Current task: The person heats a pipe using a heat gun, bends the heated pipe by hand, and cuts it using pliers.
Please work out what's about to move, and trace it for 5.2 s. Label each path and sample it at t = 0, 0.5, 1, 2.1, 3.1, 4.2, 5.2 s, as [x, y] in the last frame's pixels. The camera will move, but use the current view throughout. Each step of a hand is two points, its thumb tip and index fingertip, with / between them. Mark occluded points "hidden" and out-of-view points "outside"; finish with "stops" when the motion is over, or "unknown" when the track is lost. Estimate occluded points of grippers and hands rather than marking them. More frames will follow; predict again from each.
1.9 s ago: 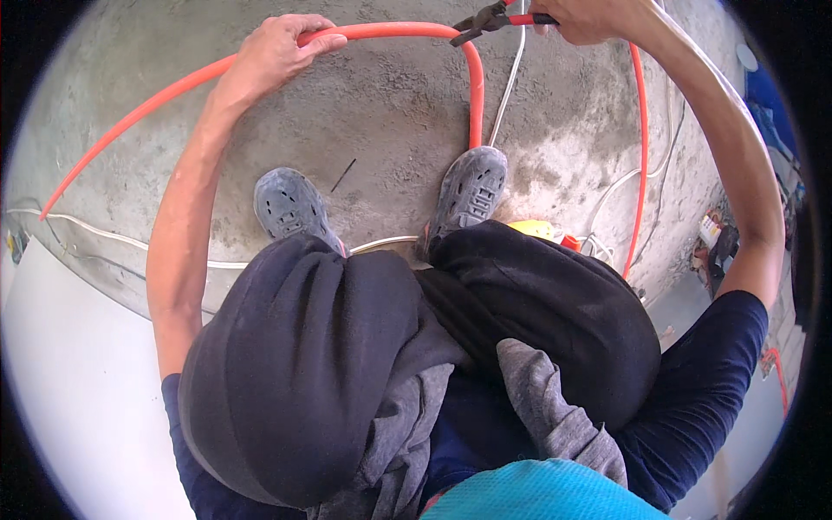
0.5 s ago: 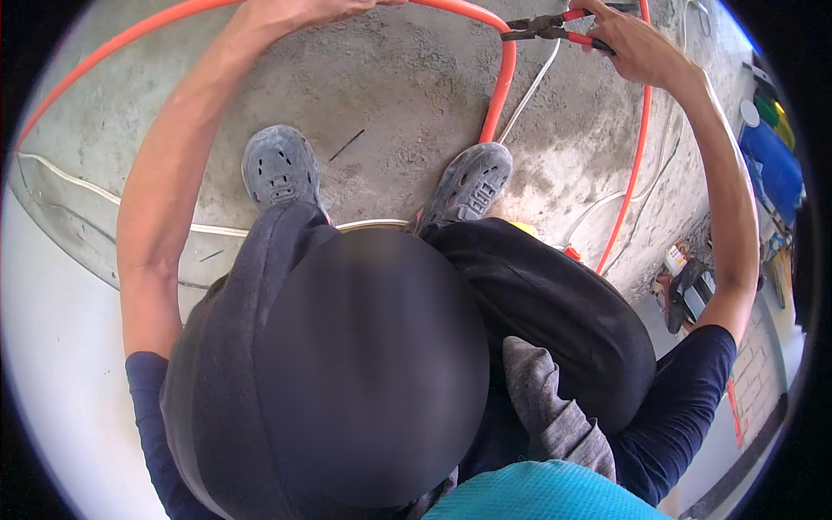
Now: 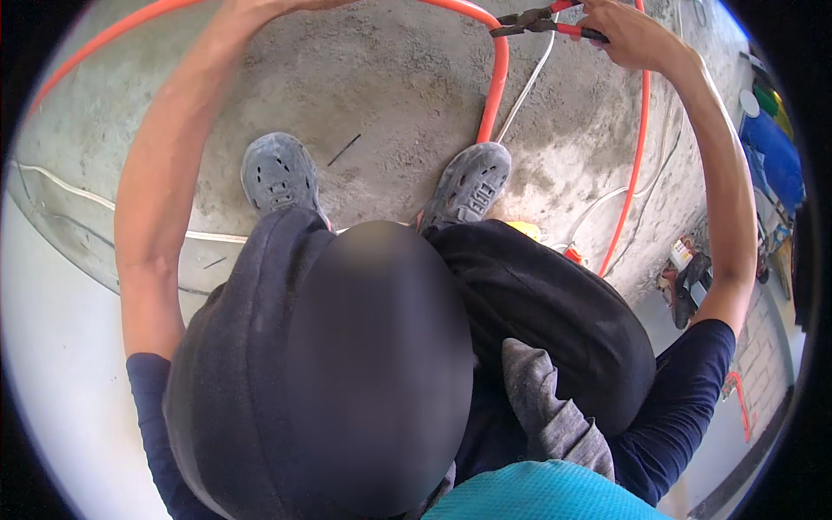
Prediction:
long orange plastic pipe: [439, 3] [431, 2] [427, 3] [419, 3] stops
red and black pliers: [555, 19] [547, 16] [545, 13] [553, 82] [440, 82] [435, 74] [438, 72]
left hand: outside outside outside outside/[347, 1] outside/[348, 2] outside [363, 4]/[342, 5]
right hand: [600, 42]/[590, 43] [580, 31]/[577, 33] [581, 26]/[565, 16] [552, 106]/[525, 91] [428, 90]/[406, 73] [424, 69]/[395, 82] [431, 65]/[398, 72]

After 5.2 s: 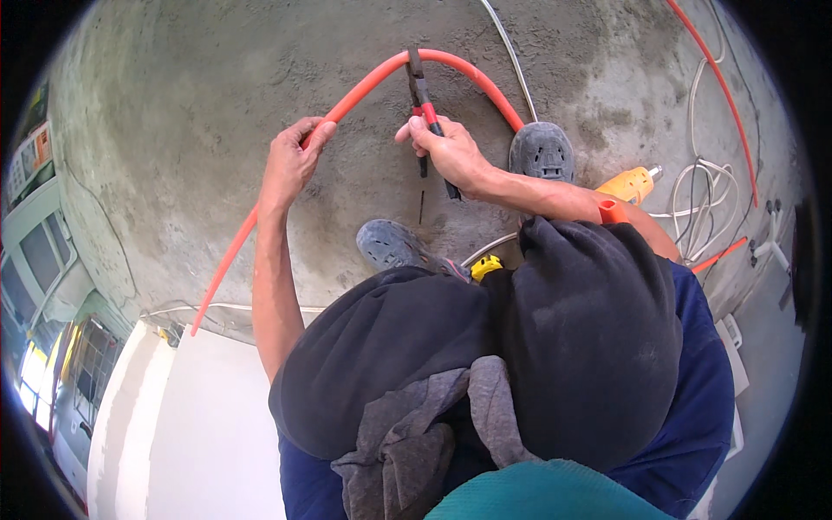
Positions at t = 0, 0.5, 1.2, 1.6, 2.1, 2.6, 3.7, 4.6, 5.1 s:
long orange plastic pipe: [369, 81] [366, 83] [367, 81] [374, 80] [373, 79] [373, 75] [380, 75] [370, 78] [381, 68]
red and black pliers: [425, 114] [427, 116] [431, 129] [456, 123] [466, 117] [463, 115] [489, 112] [526, 161] [518, 167]
left hand: [333, 120]/[329, 124] [334, 120]/[331, 126] [331, 122]/[329, 125] [337, 116]/[332, 120] [338, 115]/[330, 117] [339, 115]/[327, 113] [350, 105]/[333, 126] [352, 98]/[332, 116] [352, 97]/[332, 117]
right hand: [412, 118]/[401, 137] [413, 124]/[400, 135] [421, 143]/[409, 146] [450, 134]/[435, 140] [464, 121]/[444, 134] [461, 120]/[442, 132] [482, 126]/[483, 146] [551, 185]/[543, 160] [423, 55]/[410, 40]

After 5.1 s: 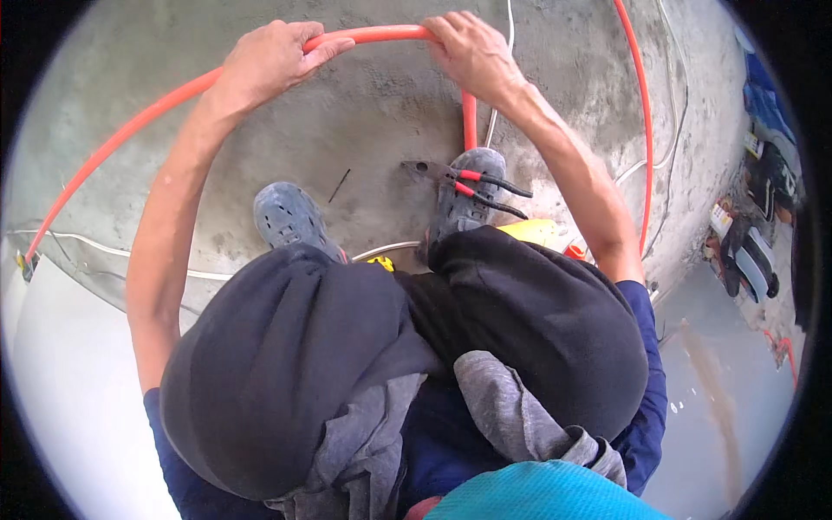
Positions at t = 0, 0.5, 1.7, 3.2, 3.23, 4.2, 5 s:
long orange plastic pipe: [387, 32] [389, 31] [386, 29] [386, 30] [385, 29] [366, 28] [387, 26]
red and black pliers: [464, 181] [464, 181] [425, 130] [392, 105] [391, 105] [384, 99] [397, 98]
right hand: [431, 43]/[429, 25] [440, 40]/[430, 18] [397, 141]/[385, 142] [373, 107]/[367, 93] [374, 107]/[367, 94] [368, 98]/[363, 90] [378, 93]/[372, 89]

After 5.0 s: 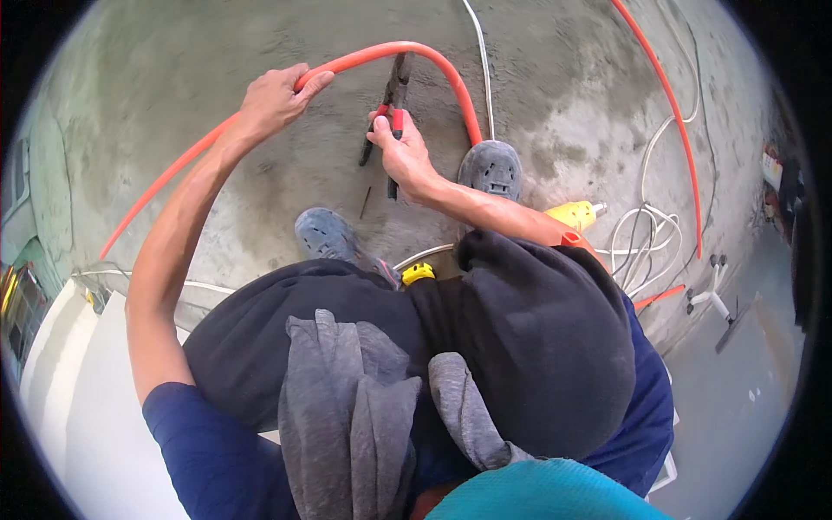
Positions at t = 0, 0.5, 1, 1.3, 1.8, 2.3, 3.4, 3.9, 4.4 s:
red and black pliers: [391, 114] [393, 114] [396, 119] [454, 101] outside [455, 3] [455, 5] outside [430, 136]
right hand: [376, 115]/[374, 112] [381, 110]/[378, 108] [388, 120]/[385, 118] [458, 117]/[450, 106] outside [476, 9]/outside [468, 1]/outside outside [432, 145]/[422, 139]

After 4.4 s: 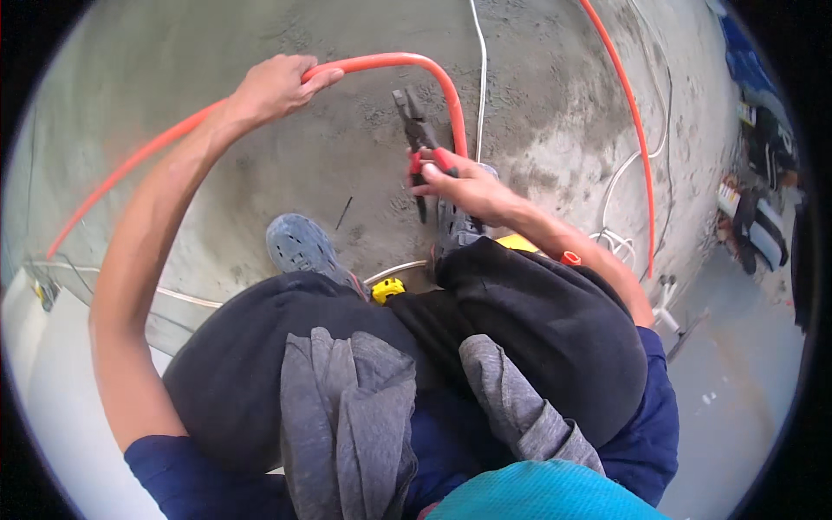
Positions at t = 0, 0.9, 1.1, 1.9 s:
red and black pliers: [426, 152] [390, 126] stops
right hand: [429, 161]/[415, 154] [380, 128]/[370, 124] [379, 131]/[371, 127] [380, 122]/[374, 119]

